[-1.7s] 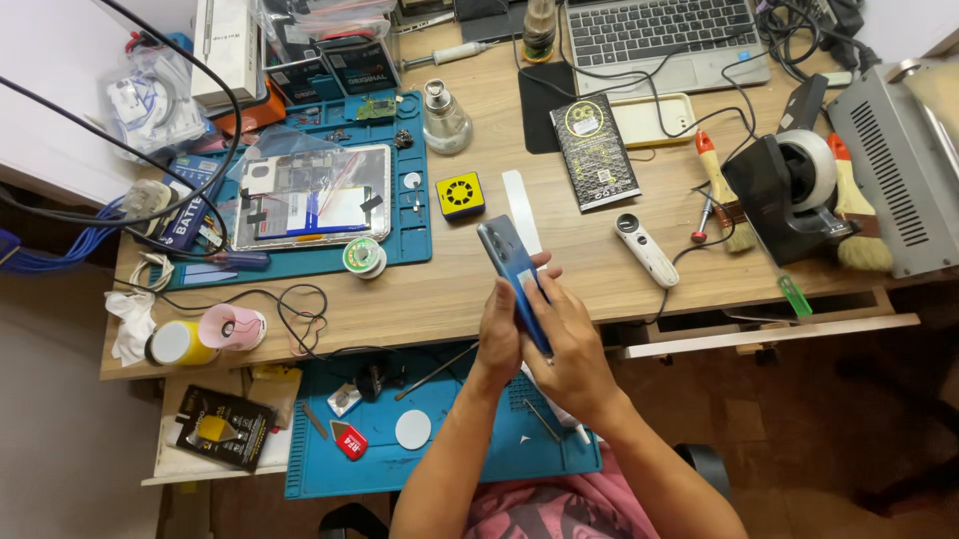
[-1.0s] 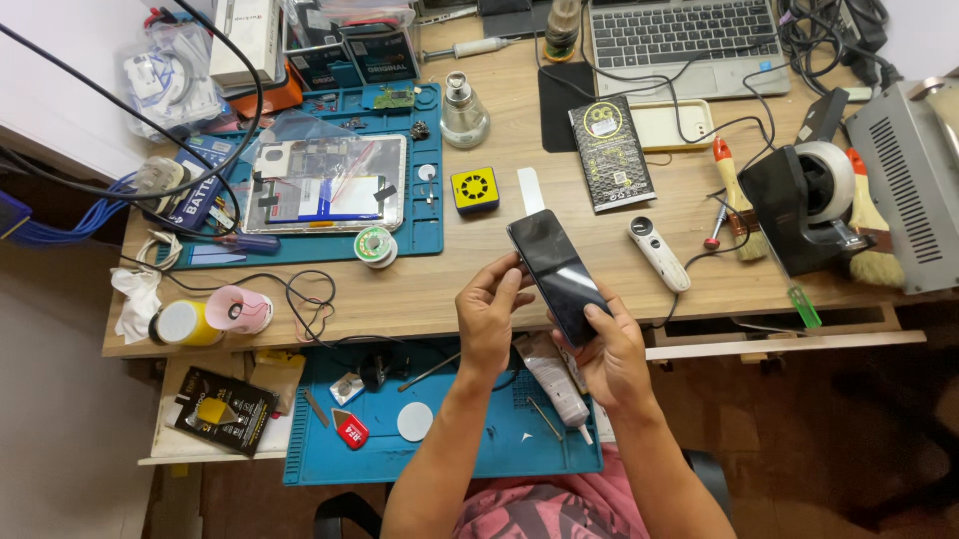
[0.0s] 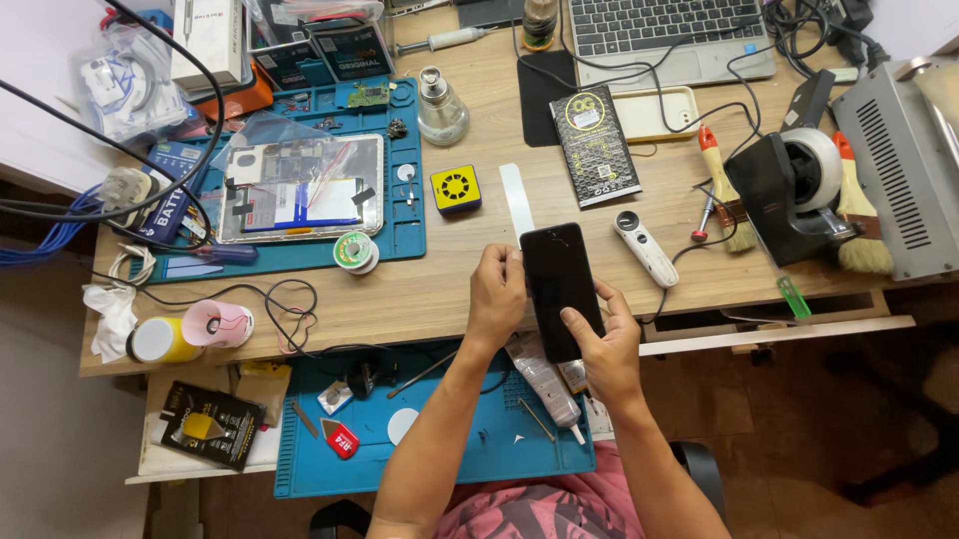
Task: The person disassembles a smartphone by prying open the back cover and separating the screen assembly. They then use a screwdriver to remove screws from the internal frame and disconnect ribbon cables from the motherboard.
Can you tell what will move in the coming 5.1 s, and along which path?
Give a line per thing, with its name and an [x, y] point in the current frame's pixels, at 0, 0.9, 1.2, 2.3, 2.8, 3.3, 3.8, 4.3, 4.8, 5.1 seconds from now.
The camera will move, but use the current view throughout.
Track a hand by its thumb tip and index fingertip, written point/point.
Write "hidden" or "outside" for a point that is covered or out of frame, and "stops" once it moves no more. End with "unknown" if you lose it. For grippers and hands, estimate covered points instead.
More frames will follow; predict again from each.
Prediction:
smartphone with black screen: [562, 290] [569, 287] [572, 288] [503, 268] [490, 271] stops
small SIM card tray: hidden [519, 256] [501, 260] [461, 270] stops
left hand: [508, 253]/[518, 263] [504, 250]/[513, 262] [485, 253]/[494, 267] [522, 302]/[504, 255] [505, 254]/[493, 257] [520, 267]/[486, 258] [527, 270]/[494, 258] stops
right hand: [569, 311]/[586, 280] [575, 301]/[589, 274] [582, 302]/[593, 277] [546, 300]/[530, 282] [541, 316]/[527, 309] [541, 314]/[531, 314] [542, 315]/[532, 316] [544, 314]/[535, 317] [539, 315]/[529, 314] [541, 312]/[531, 309]

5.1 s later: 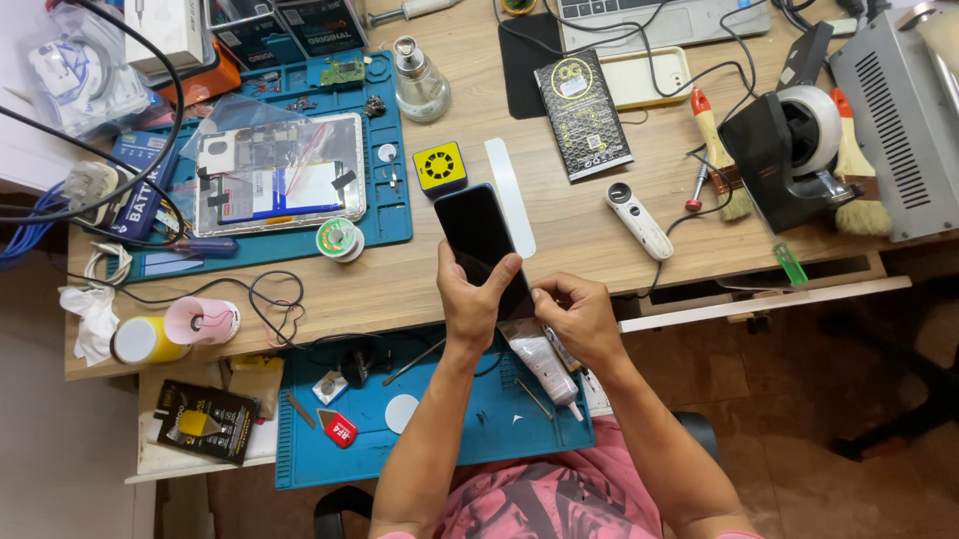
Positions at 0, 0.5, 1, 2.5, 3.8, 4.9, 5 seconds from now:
smartphone with black screen: [482, 252] [491, 252] [497, 254] [519, 273] [527, 271] [516, 284] [516, 285]
left hand: [522, 253]/[487, 234] [522, 252]/[497, 240] [524, 253]/[498, 244] [545, 280]/[515, 255] [531, 311]/[505, 254] [490, 310]/[500, 263] [483, 306]/[501, 260]
right hand: [536, 292]/[525, 289] [537, 281]/[525, 281] [537, 277]/[527, 278] [558, 236]/[543, 231] [559, 255]/[549, 245] [547, 256]/[532, 249] [547, 259]/[532, 254]

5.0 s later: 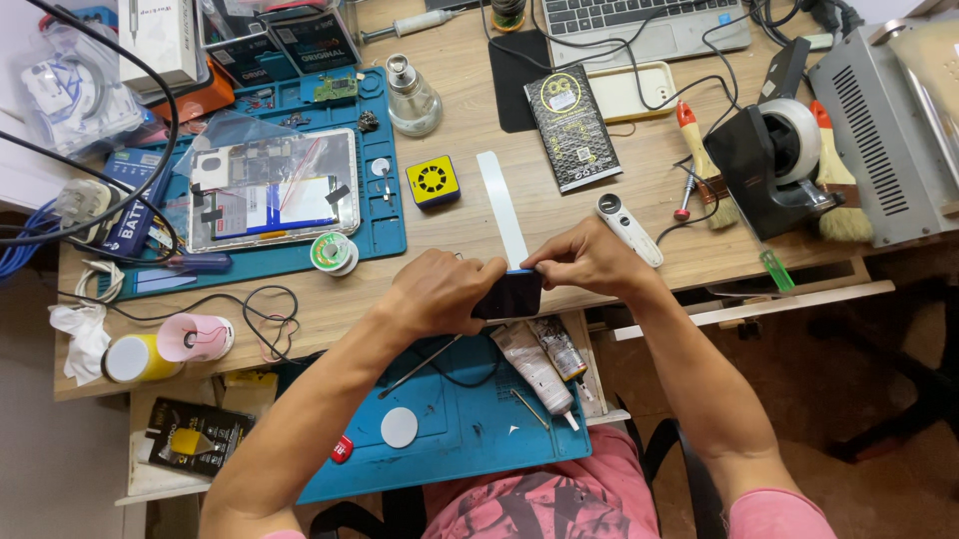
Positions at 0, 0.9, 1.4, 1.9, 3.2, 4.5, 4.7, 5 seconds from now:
smartphone with black screen: [509, 295] [480, 299] [497, 297] [471, 259] [468, 271] [482, 279] [489, 282] [494, 284]
white handheld magnifier: [629, 229] [648, 201] [652, 164] stops
left hand: [477, 316]/[495, 270] [459, 334]/[458, 285] [475, 329]/[482, 274] [472, 263]/[432, 239] [491, 268]/[446, 235] [503, 281]/[459, 239] [513, 284]/[470, 240] [522, 288]/[475, 240]
right hand: [540, 268]/[525, 264] [636, 221]/[661, 209] [520, 303]/[506, 259] [512, 300]/[523, 271] [517, 294]/[508, 286] [518, 268]/[509, 270] [525, 259]/[514, 260] [526, 246]/[514, 244]

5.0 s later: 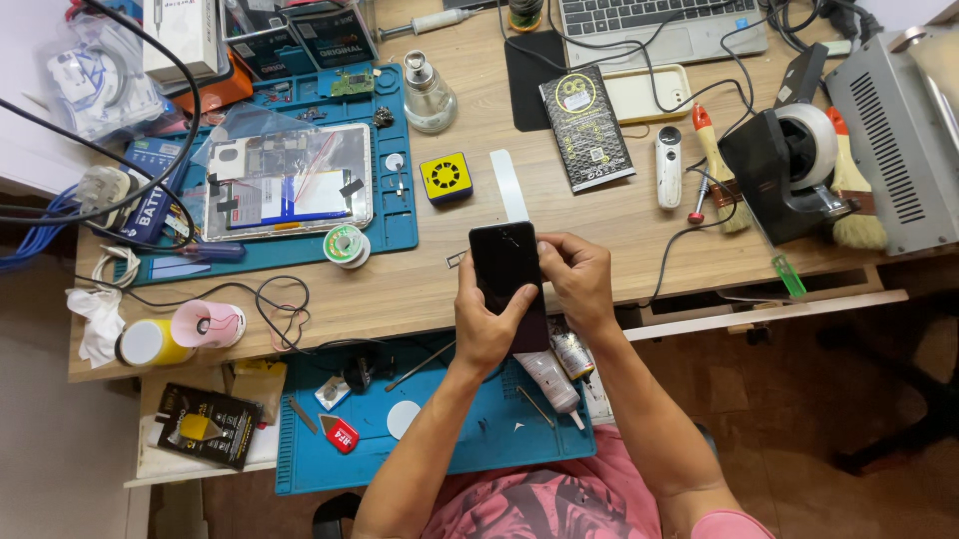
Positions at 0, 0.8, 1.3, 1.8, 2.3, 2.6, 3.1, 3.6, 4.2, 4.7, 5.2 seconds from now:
smartphone with black screen: [508, 281] [511, 285] [528, 282] [532, 289] [528, 297] [525, 300] [512, 283] [509, 279] [514, 292] [512, 288] [497, 267]
left hand: [536, 285]/[490, 237] [541, 315]/[486, 242] [544, 323]/[516, 242] [533, 327]/[521, 255] [508, 334]/[524, 264] [485, 323]/[529, 259] [538, 312]/[498, 227] [535, 312]/[482, 230] [511, 328]/[512, 251] [516, 326]/[504, 242] [529, 272]/[470, 216]
right hand: [541, 244]/[528, 242] [548, 244]/[537, 243] [553, 248]/[546, 256] [544, 257]/[533, 249] [549, 265]/[538, 262] [551, 274]/[539, 272] [561, 256]/[548, 240] [552, 255]/[543, 243] [547, 278]/[537, 281] [547, 276]/[526, 261] [544, 265]/[528, 251]

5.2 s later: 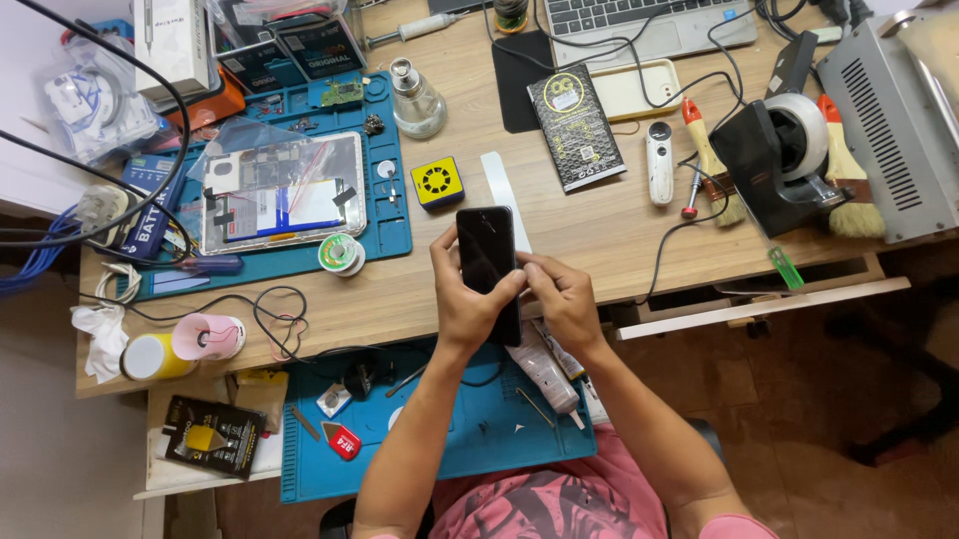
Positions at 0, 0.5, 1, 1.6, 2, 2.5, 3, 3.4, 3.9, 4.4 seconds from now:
smartphone with black screen: [489, 269] [485, 262] [474, 257] [476, 261] [470, 271] [462, 272] [465, 275] [464, 273] [456, 276] [464, 274]
blue phone back cover: hidden hidden [492, 254] [493, 254] [493, 255] [496, 249] [513, 249] [530, 245] [576, 234] [578, 232]
left hand: [519, 273]/[460, 220] [517, 261]/[451, 226] [502, 247]/[445, 223] [481, 247]/[457, 225] [459, 254]/[464, 222] [433, 263]/[459, 228] [434, 267]/[460, 236] [425, 258]/[457, 220] [421, 272]/[466, 220] [436, 270]/[450, 230]
right hand: [536, 266]/[519, 252] [522, 289]/[510, 278] [527, 286]/[510, 273] [522, 298]/[506, 277] [528, 298]/[511, 277] [533, 295]/[515, 274] [540, 295]/[546, 270] [560, 284]/[562, 264] [610, 266]/[613, 245] [610, 265]/[620, 241]

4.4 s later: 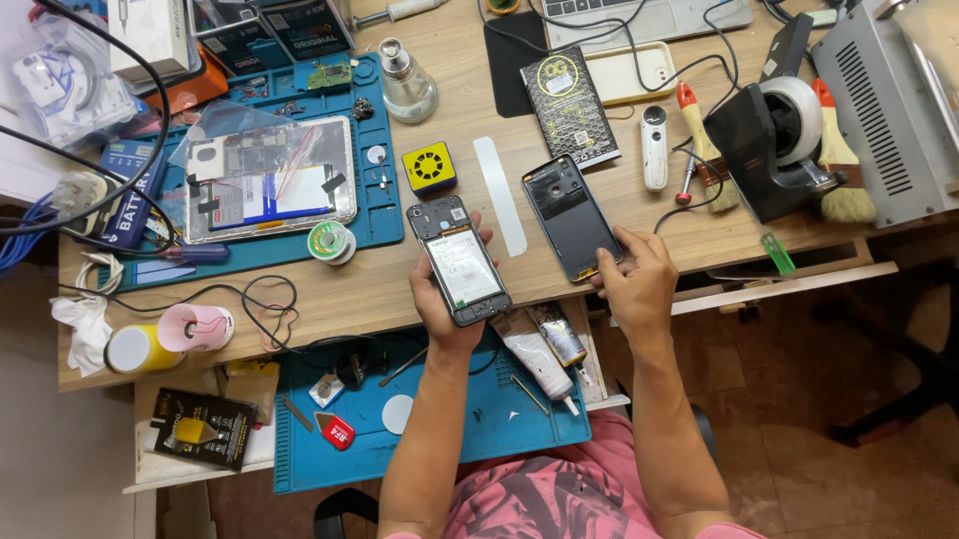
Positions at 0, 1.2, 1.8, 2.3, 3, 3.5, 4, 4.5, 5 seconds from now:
smartphone with black screen: [457, 260] [453, 270] [459, 264] [455, 266] [482, 272] [492, 268] [493, 270] [507, 381] [476, 351]
blue phone back cover: [572, 217] [559, 225] [555, 225] [555, 225] [555, 225] [555, 225] [555, 225] [555, 225] [548, 220]
left hand: [428, 256]/[442, 215] [422, 265]/[442, 226] [430, 270]/[460, 233] [433, 265]/[460, 243] [403, 410]/[444, 381] outside [381, 535]/[413, 528] [476, 394]/[491, 342] [464, 387]/[457, 320]
right hand: [605, 250]/[614, 226] [601, 258]/[596, 244] [510, 308]/[512, 284] [481, 321]/[482, 289] [518, 306]/[526, 265] [528, 307]/[537, 267] [532, 312]/[539, 269] [546, 363]/[525, 340] [531, 269]/[578, 192]

